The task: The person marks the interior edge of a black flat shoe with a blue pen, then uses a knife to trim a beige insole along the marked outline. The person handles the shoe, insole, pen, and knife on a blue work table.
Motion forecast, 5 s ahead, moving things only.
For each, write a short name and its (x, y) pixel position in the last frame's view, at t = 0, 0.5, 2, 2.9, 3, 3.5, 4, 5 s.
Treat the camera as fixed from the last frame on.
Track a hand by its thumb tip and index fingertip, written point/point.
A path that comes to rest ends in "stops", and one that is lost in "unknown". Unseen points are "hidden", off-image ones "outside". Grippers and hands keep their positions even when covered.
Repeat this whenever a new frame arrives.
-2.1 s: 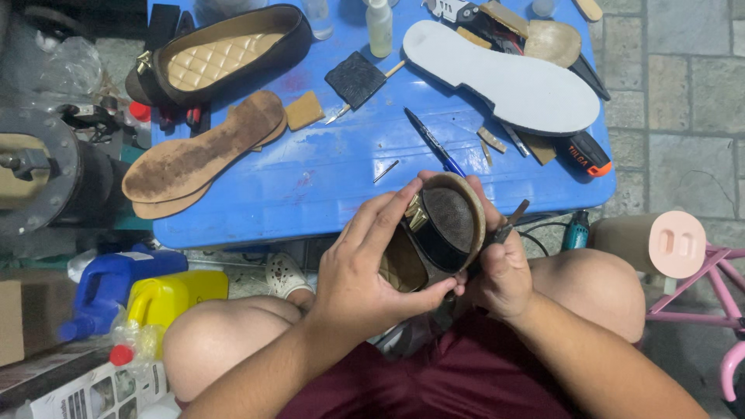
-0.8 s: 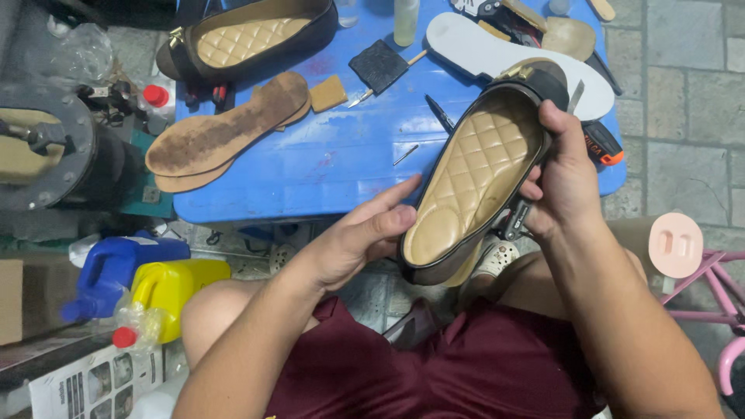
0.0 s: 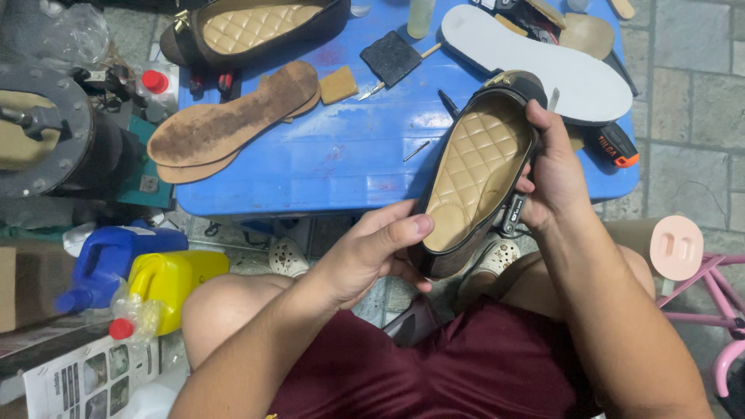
dark flat shoe with gold buckle and quilted lining: (480, 172) (481, 176) (453, 179) (455, 173) (438, 169) (311, 140) (313, 142) (314, 148)
beige insole with pen outline: (471, 258) (473, 266) (471, 215) (473, 206) (489, 191) (465, 199) (457, 212) (412, 259)
black utility knife: (526, 175) (528, 176) (522, 183) (532, 177) (536, 181) (509, 210) (504, 216) (467, 236)
left hand: (419, 217)/(449, 222) (424, 235)/(442, 211) (378, 224)/(408, 185) (374, 210)/(410, 177) (354, 199)/(392, 166) (252, 171)/(268, 131) (271, 169)/(267, 127) (416, 224)/(413, 203)
right hand: (537, 105)/(510, 125) (544, 110)/(511, 143) (534, 143)/(558, 82) (554, 134)/(563, 88) (562, 126)/(528, 116) (503, 181)/(501, 161) (498, 188)/(490, 166) (468, 248)/(462, 225)

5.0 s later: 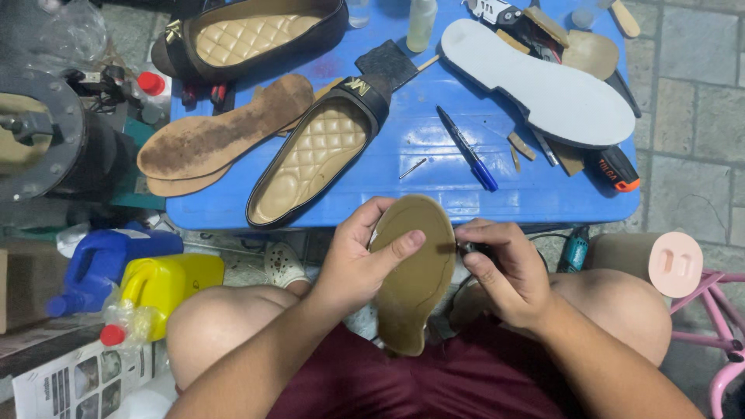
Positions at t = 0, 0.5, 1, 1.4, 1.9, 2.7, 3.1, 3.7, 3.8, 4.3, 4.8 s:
beige insole with pen outline: (413, 270) (415, 278) (419, 285) (418, 293) (418, 289) (418, 289) (420, 289) (419, 291) (419, 292) (415, 258) (423, 271)
black utility knife: (470, 248) (467, 256) (470, 264) (471, 269) (471, 259) (472, 263) (471, 264) (470, 264) (470, 264) (461, 270) (465, 278)
left hand: (418, 235)/(416, 212) (427, 249)/(426, 229) (433, 257)/(435, 239) (436, 262)/(438, 245) (433, 251)/(436, 236) (436, 260)/(437, 242) (438, 263)/(439, 243) (442, 266)/(444, 246) (441, 267)/(443, 245) (424, 262)/(425, 256) (424, 282)/(429, 261)
right hand: (471, 260)/(465, 237) (464, 265)/(456, 247) (463, 269)/(457, 250) (461, 274)/(458, 252) (465, 264)/(459, 244) (464, 268)/(458, 247) (464, 268)/(458, 247) (465, 269)/(461, 248) (465, 270)/(460, 247) (452, 277)/(461, 240) (456, 287)/(456, 250)

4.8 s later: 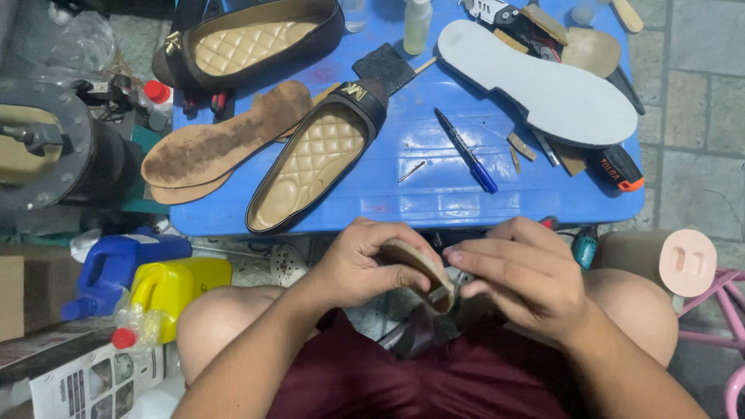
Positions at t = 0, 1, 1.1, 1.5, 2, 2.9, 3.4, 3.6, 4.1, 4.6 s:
beige insole with pen outline: (424, 272) (414, 296) (409, 309) (408, 310) (413, 281) (381, 186) (403, 176) (394, 194) (400, 195) (410, 210)
black utility knife: (466, 279) (462, 261) (462, 261) (460, 262) (464, 240) outside (641, 227) (587, 226) (551, 229) (463, 236)
left hand: (425, 283)/(430, 263) (430, 267)/(429, 252) (429, 267)/(429, 254) (431, 270)/(429, 255) (428, 245)/(420, 224) (436, 121)/(405, 93) (429, 196)/(418, 142) (410, 220)/(411, 157) (405, 210)/(418, 167) (423, 229)/(421, 186)
right hand: (456, 289)/(456, 251) (453, 267)/(442, 248) (453, 267)/(441, 248) (454, 269)/(443, 248) (459, 247)/(443, 229) outside (627, 246)/(657, 224) (581, 247)/(604, 219) (546, 243)/(560, 217) (463, 248)/(460, 222)

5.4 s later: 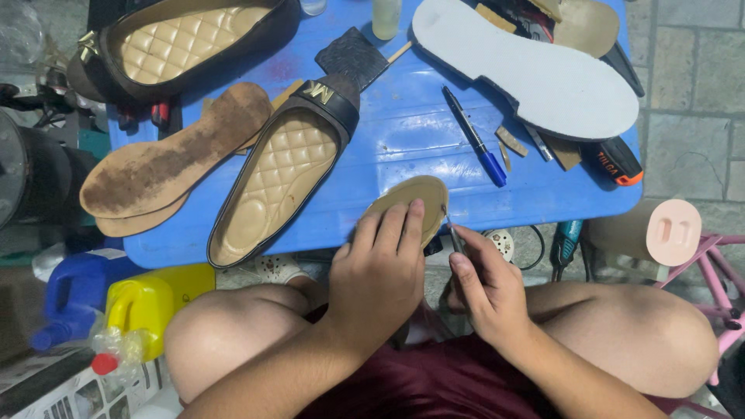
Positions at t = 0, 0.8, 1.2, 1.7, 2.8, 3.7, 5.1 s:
beige insole with pen outline: (396, 230) (397, 225) (418, 213) (436, 200) (443, 210) (465, 207) (440, 207)
black utility knife: (458, 247) (480, 232) (493, 242) (520, 207) (428, 148) (481, 172) (434, 154)
left hand: (418, 246)/(415, 200) (441, 234)/(409, 165) (467, 184)/(357, 102) (396, 172)/(371, 137) (389, 236)/(389, 213) (403, 247)/(391, 169) (380, 227)/(382, 176)
right hand: (457, 259)/(454, 230) (491, 241)/(479, 219) (469, 266)/(473, 228) (486, 235)/(493, 201) (441, 164)/(432, 142) (498, 199)/(469, 164) (445, 168)/(428, 140)

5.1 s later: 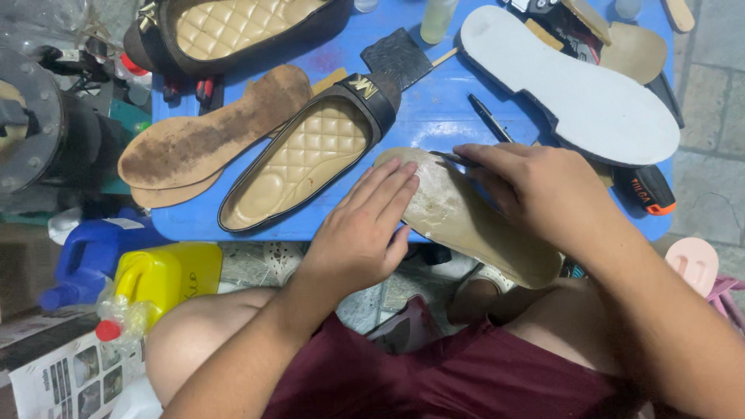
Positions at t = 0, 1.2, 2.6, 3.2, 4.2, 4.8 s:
dark flat shoe with gold buckle and quilted lining: (307, 155) (307, 155) (317, 154) (305, 170) stops
beige insole with pen outline: (468, 216) (481, 208) (470, 205) (465, 205) stops
black utility knife: (468, 163) (533, 170) (471, 140) (471, 152) (443, 143) (442, 148)
left hand: (404, 229)/(413, 179) (435, 190)/(431, 124) (390, 93)/(373, 91) (340, 186)/(306, 127) (433, 217)/(413, 162) (431, 214)/(414, 159)
right hand: (477, 179)/(464, 149) (505, 195)/(515, 170) (459, 165)/(460, 132) (466, 163)/(461, 143) (448, 153)/(448, 138) (453, 160)/(457, 147)

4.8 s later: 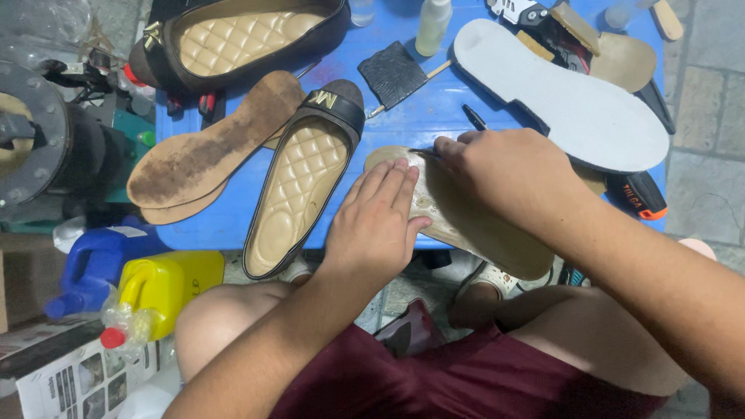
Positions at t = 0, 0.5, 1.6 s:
black utility knife: (438, 155) (441, 159) (453, 170)
right hand: (448, 166)/(453, 154) (457, 172)/(452, 153) (469, 202)/(467, 164)

